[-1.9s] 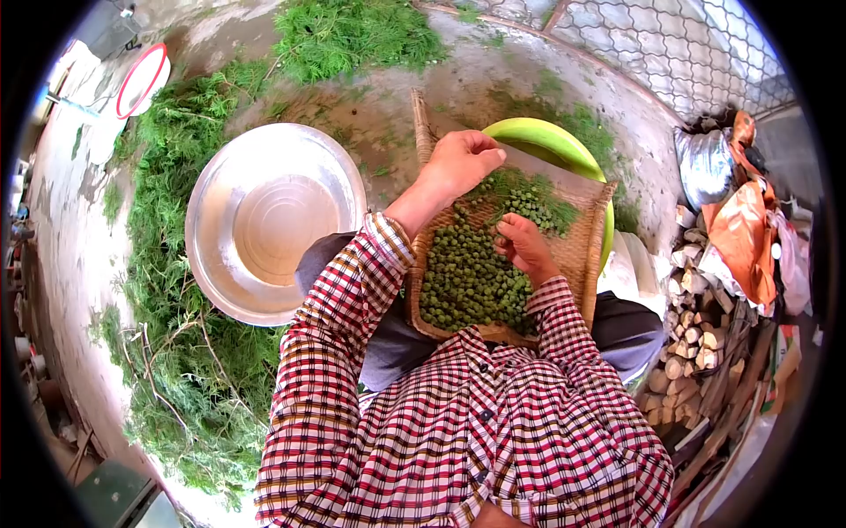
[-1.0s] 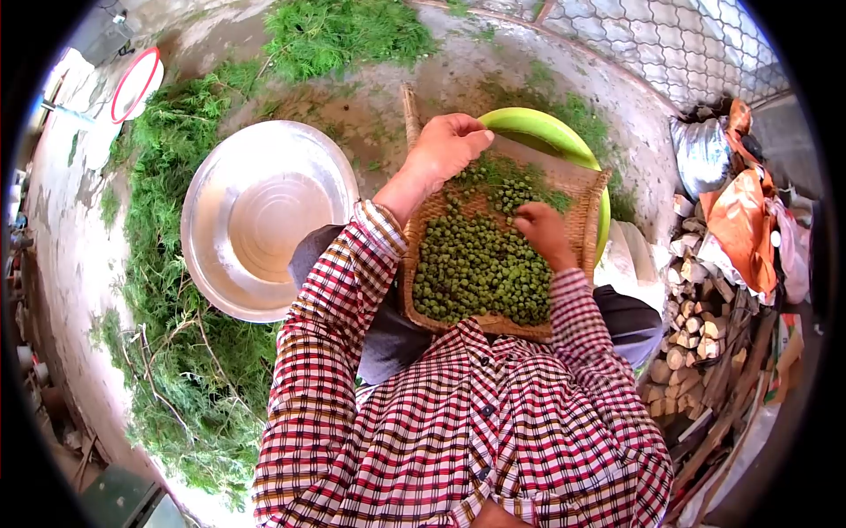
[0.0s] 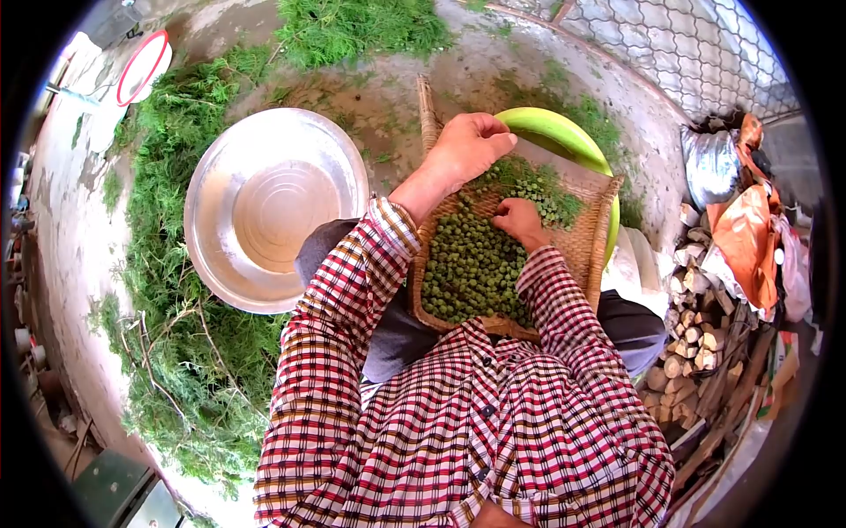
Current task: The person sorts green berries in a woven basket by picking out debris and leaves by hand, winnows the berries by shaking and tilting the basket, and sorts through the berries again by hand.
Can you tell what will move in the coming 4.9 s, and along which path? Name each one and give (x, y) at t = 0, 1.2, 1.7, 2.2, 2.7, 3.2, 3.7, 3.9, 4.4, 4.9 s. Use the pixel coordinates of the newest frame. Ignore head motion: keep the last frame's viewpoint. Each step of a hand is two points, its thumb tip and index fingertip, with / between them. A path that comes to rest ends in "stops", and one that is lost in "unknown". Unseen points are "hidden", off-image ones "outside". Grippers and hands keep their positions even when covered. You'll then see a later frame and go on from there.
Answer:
right hand: (495, 220)/(500, 215) (486, 215)/(499, 220) (480, 214)/(487, 201) (475, 216)/(484, 203) (479, 208)/(483, 209) (587, 213)/(587, 211) (517, 214)/(521, 208) (479, 213)/(485, 212) (483, 214)/(489, 221) (474, 211)/(481, 208)

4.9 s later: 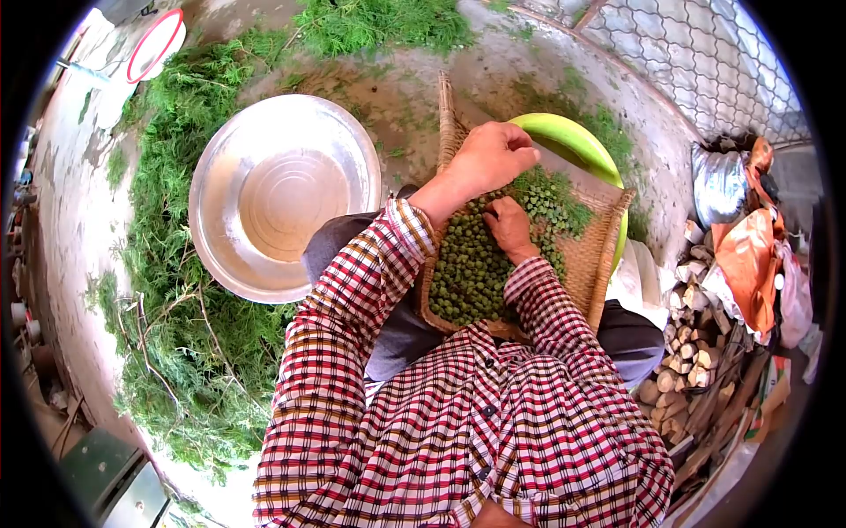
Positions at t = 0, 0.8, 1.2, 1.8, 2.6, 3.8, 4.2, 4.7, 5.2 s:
left hand: (532, 154)/(525, 146) (538, 159)/(528, 153) (533, 162)/(524, 156) (532, 159)/(524, 149) (520, 222)/(520, 212) (532, 179)/(524, 168) stops
right hand: (486, 215)/(493, 212) (643, 257)/(656, 251) (513, 237)/(517, 228) (511, 234)/(517, 239) (534, 208)/(531, 212) (547, 207)/(548, 209) (633, 241)/(643, 234) (496, 226)/(500, 218) (535, 214)/(539, 214)

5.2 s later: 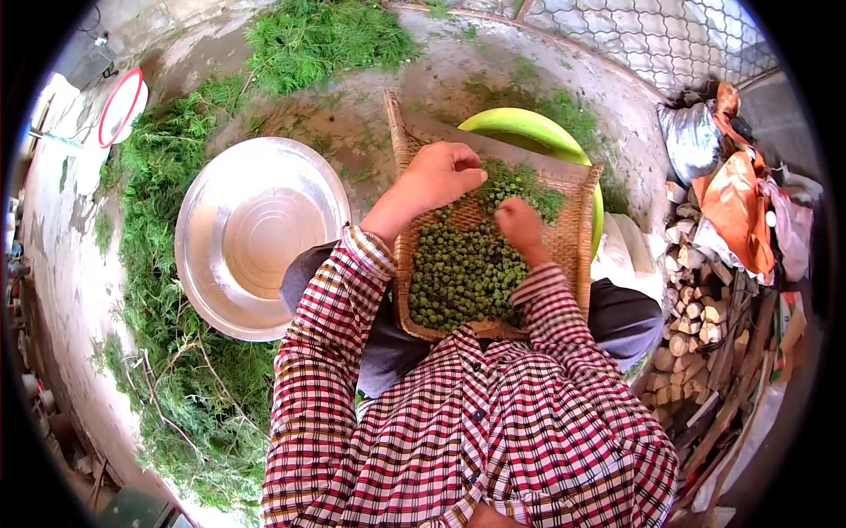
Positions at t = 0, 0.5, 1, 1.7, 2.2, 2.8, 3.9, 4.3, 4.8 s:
right hand: (502, 210)/(506, 208) (497, 214)/(505, 193) (470, 263)/(469, 249) (501, 237)/(505, 232) (506, 226)/(512, 230) (498, 235)/(501, 233) (492, 228)/(496, 215) (491, 218)/(494, 206) (504, 220)/(510, 214)

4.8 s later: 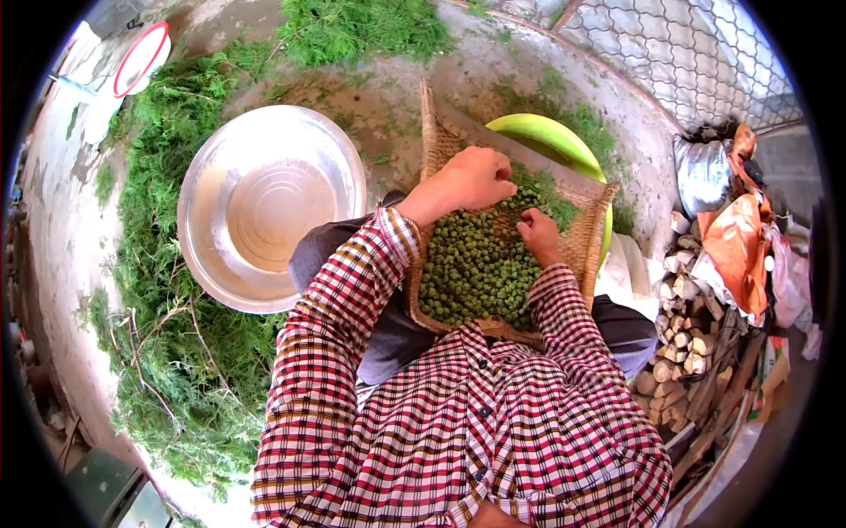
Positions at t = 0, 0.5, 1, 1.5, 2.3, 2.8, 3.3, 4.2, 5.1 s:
woven winnowing basket: (509, 239) (509, 239) (509, 239) (509, 239) (509, 239) (509, 239) (509, 239) (509, 239) (540, 251)
left hand: (511, 188)/(503, 177) (511, 189)/(503, 177) (510, 190)/(501, 178) (507, 187)/(498, 175) (506, 190)/(496, 179) (508, 195)/(499, 184) (507, 197)/(499, 186) (498, 194)/(488, 184) (502, 222)/(497, 213)
right hand: (519, 223)/(526, 218) (507, 220)/(514, 217) (500, 210)/(510, 208) (527, 211)/(530, 215) (538, 223)/(546, 199) (543, 235)/(547, 217) (502, 257)/(505, 244) (487, 249)/(491, 242) (618, 228)/(619, 212)

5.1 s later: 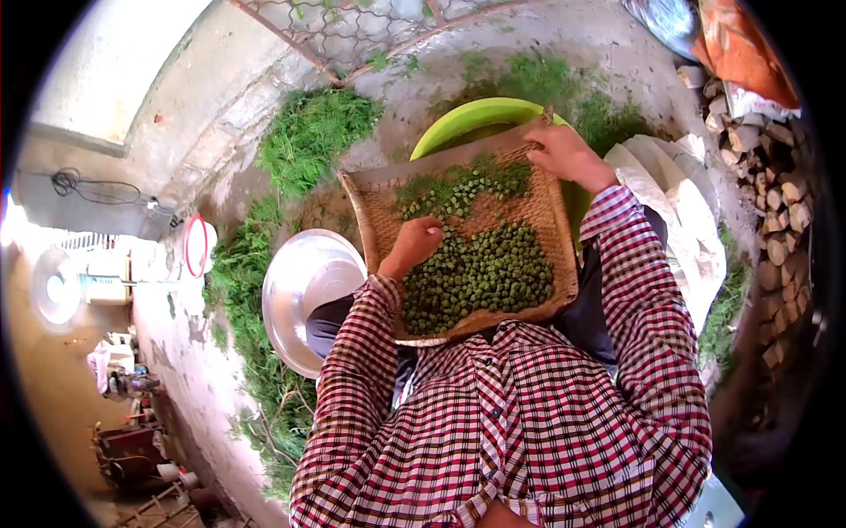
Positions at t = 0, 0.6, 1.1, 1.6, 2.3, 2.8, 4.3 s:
left hand: (440, 231)/(439, 225) (462, 219)/(462, 212) (461, 217)/(457, 212) (471, 219)/(463, 209) (471, 198)/(469, 199) (478, 189)/(475, 189) (454, 206)/(445, 177)
right hand: (528, 158)/(525, 141) (524, 144)/(525, 133) (520, 146)/(520, 135) (526, 142)/(527, 130) (563, 89)/(565, 77) (603, 62)/(597, 59) (577, 66)/(577, 58)

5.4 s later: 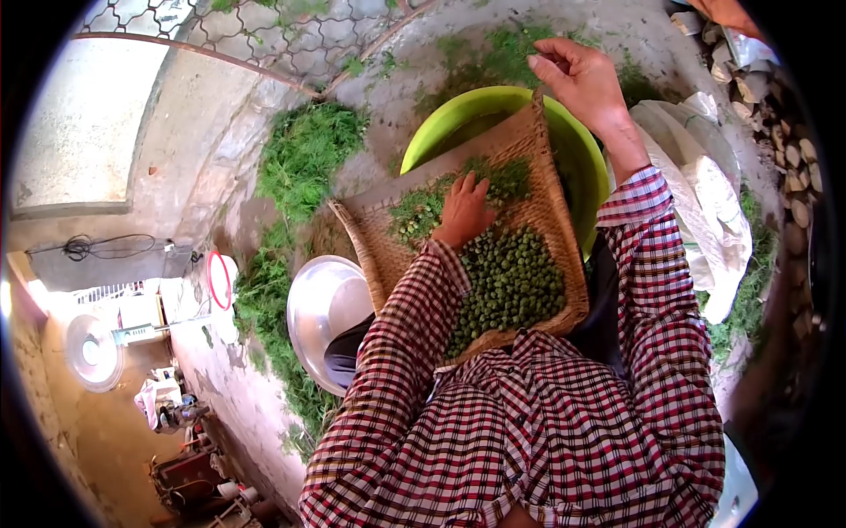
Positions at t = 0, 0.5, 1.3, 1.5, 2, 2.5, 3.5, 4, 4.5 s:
left hand: (491, 210)/(484, 180) (504, 235)/(498, 204) (502, 287)/(498, 272) (478, 269)/(474, 253) (489, 273)/(481, 254) (469, 255)/(470, 247) (470, 232)/(470, 223) (456, 222)/(454, 221) (527, 119)/(520, 105)
right hand: (534, 62)/(540, 47) (531, 62)/(540, 49) (531, 70)/(537, 55) (527, 71)/(535, 54) (524, 72)/(530, 54) (526, 78)/(532, 60) (518, 80)/(524, 66) (527, 76)/(532, 60) (529, 74)/(536, 59)

